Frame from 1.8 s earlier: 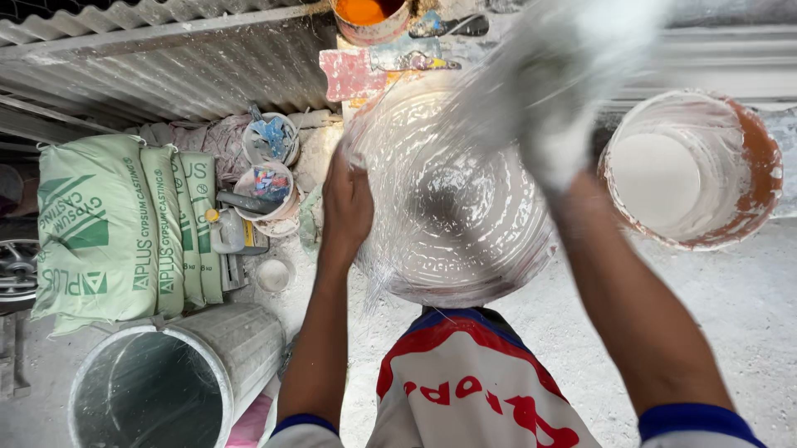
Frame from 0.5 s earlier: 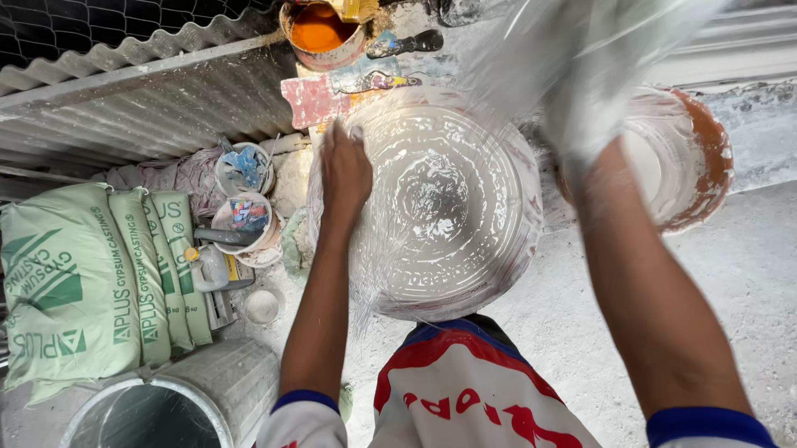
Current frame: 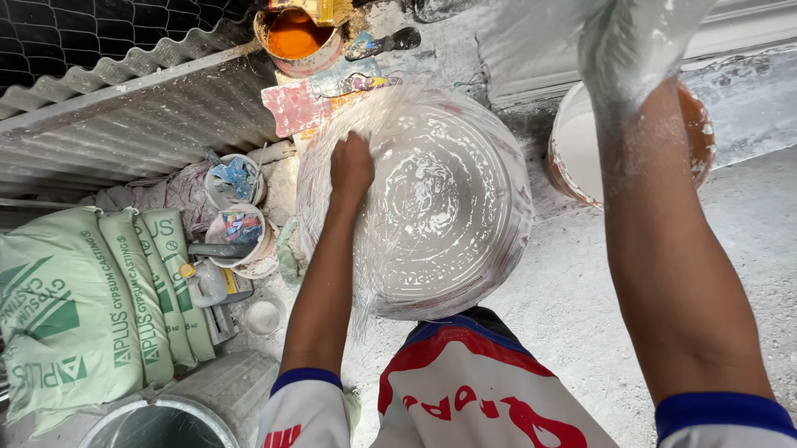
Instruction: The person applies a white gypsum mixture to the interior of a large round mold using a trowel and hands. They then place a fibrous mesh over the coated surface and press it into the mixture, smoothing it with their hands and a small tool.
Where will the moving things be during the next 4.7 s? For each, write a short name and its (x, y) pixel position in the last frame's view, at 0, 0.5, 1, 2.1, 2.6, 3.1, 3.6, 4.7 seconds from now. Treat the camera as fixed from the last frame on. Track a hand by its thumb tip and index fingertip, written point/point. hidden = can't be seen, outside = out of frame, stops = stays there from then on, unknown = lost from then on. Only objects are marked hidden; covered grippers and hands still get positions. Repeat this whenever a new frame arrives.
bundle of white fiberglass strands: (585, 31) (537, 41) (537, 46) (610, 33) (562, 47) (518, 115) (581, 11) (593, 9)
left hand: (363, 138)/(356, 139) (399, 129)/(407, 128) (451, 140)/(462, 142) (443, 171)/(417, 162) (497, 215)/(491, 202) (534, 217)/(540, 210) (509, 252)/(500, 252) (488, 277)/(483, 278)
right hand: (583, 10)/outside (554, 23)/(552, 8) (525, 70)/(512, 68) outside outside (541, 143)/(558, 77) outside outside

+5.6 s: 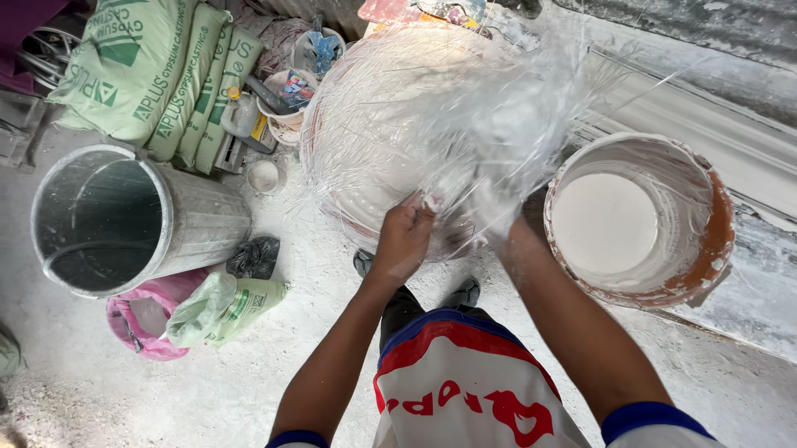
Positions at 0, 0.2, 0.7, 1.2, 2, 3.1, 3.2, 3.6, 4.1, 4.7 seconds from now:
bundle of white fiberglass strands: (498, 131) (568, 80) (649, 35) (598, 53) (602, 14) (506, 26) (480, 26) (474, 34) (504, 20) (514, 23)
left hand: (425, 206)/(438, 199) (394, 203)/(400, 202) (397, 200)/(392, 197) (354, 208)/(343, 201) (338, 191)/(335, 196) (417, 139)/(425, 121) (434, 152)/(448, 145) (412, 159)/(421, 160) (435, 183)/(432, 176) (414, 142)/(411, 134)
right hand: (496, 111)/(499, 85) (517, 67)/(518, 36) (634, 3)/outside (585, 48)/(571, 22) outside (484, 20)/(463, 23) (447, 42)/(449, 13) outside outside outside

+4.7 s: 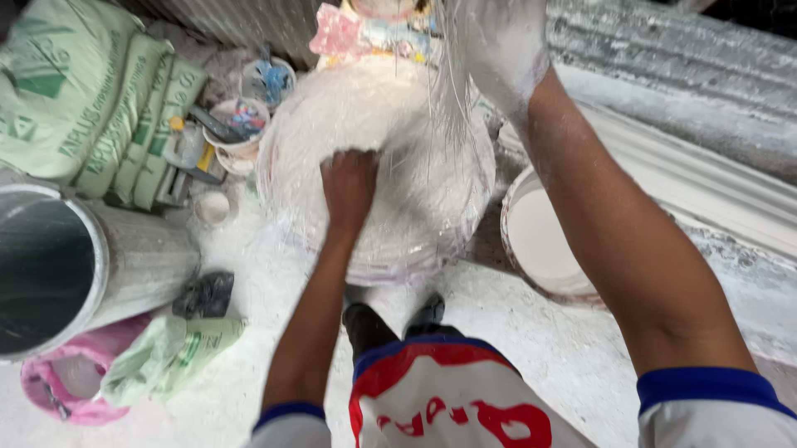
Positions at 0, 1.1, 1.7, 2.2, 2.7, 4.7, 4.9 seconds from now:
bundle of white fiberglass strands: (467, 50) (478, 68) (472, 73) (480, 78) (465, 73) (464, 51) (436, 31)
left hand: (375, 161)/(372, 154) (319, 146)/(321, 139) (345, 111)/(345, 102) (381, 75)/(381, 62) (370, 163)/(395, 157) (343, 159)/(343, 160) (331, 143)/(331, 131)
right hand: (473, 3)/outside (524, 63)/(479, 44) (510, 75)/(469, 56) (511, 82)/(479, 69) (441, 102)/(452, 79) (514, 4)/outside (466, 6)/outside

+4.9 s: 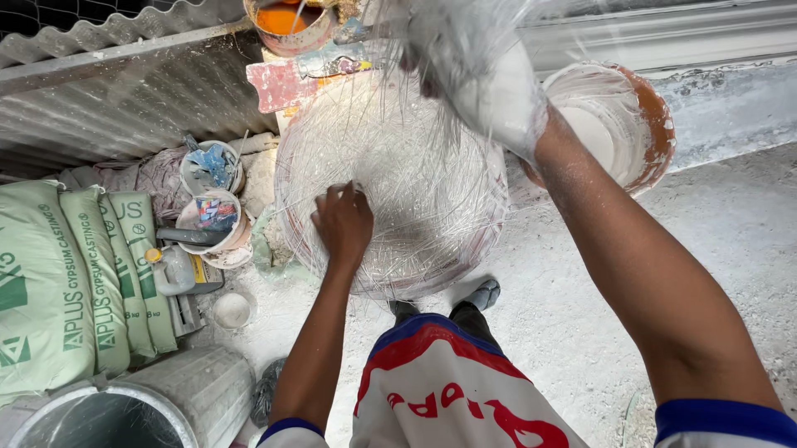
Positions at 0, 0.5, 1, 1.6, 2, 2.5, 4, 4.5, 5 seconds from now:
bundle of white fiberglass strands: (455, 37) (394, 158) (398, 96) (500, 12) (492, 19) (443, 38) (418, 93) (395, 169) (395, 169)
left hand: (361, 188)/(351, 178) (226, 185)/(189, 118) (328, 144)/(336, 138) (337, 113)/(336, 115) (334, 105)/(326, 96) (394, 233)/(399, 185) (375, 169)/(350, 132) (397, 251)/(394, 228) (394, 179)/(388, 156)
right hand: (476, 0)/(435, 0) (419, 167)/(424, 161) (440, 78)/(431, 56) outside/(548, 2) (561, 2)/(557, 17) outside/(498, 11) (397, 94)/(407, 77) (431, 119)/(442, 69) (412, 164)/(397, 118)

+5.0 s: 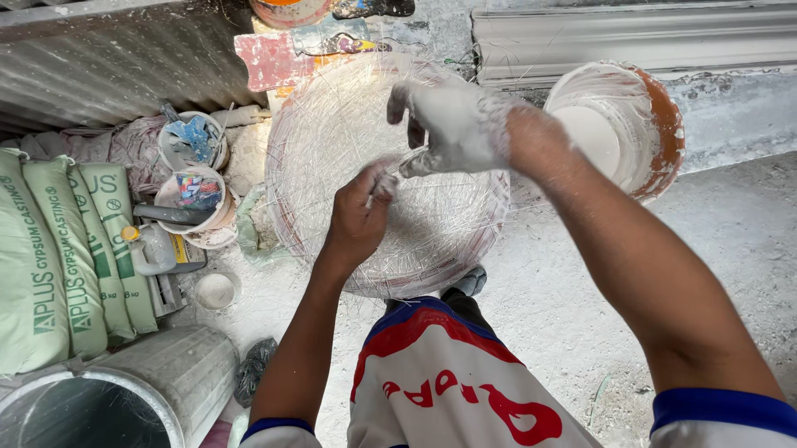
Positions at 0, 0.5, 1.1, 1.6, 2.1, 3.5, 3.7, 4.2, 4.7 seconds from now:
small rectangular plaster scoop: hidden hidden hidden hidden hidden (691, 157) (681, 155) outside (632, 162)
left hand: (397, 183)/(391, 157) (420, 188)/(360, 136) (382, 162)/(391, 149) (477, 187)/(452, 142) (363, 189)/(342, 163) (687, 174)/(668, 177) (669, 161)/(652, 159) (795, 160)/(758, 140) (630, 177)/(628, 149)
right hand: (418, 171)/(404, 119) (444, 123)/(445, 78) (450, 135)/(440, 95) (442, 59)/(412, 54) (438, 103)/(414, 117) outside outside outside (780, 229)/(764, 223)

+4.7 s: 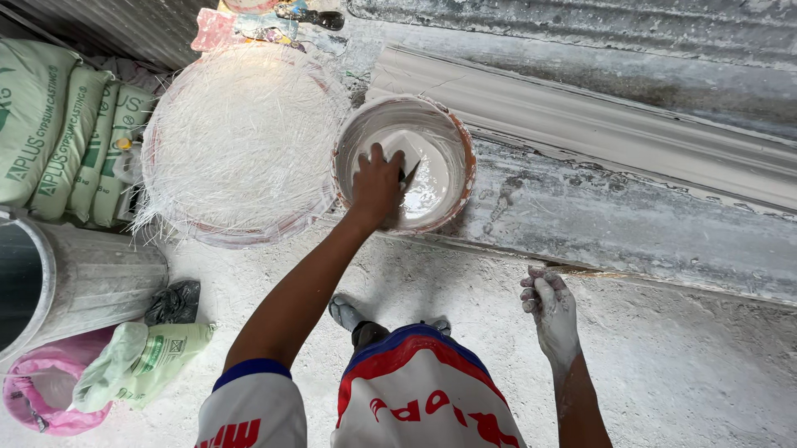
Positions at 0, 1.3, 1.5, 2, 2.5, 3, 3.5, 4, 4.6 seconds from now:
small rectangular plaster scoop: (401, 174) (405, 139) (351, 127) (153, 134) (133, 185) (132, 180) (125, 144) (130, 87) (183, 43)
left hand: (399, 187)/(398, 162) (375, 155)/(382, 144) (319, 145)/(330, 125) (115, 153)/(140, 136) (103, 196)/(119, 178) (103, 194)/(111, 181) (100, 152)/(107, 143) (105, 90)/(117, 85) (161, 41)/(171, 32)
right hand: (540, 282)/(532, 275) (534, 279)/(526, 273) (511, 271)/(504, 266) (365, 257)/(357, 252) (261, 225)/(258, 223) (282, 207)/(280, 205) (288, 198)/(288, 197) (261, 200)/(263, 196) (264, 218)/(269, 214)

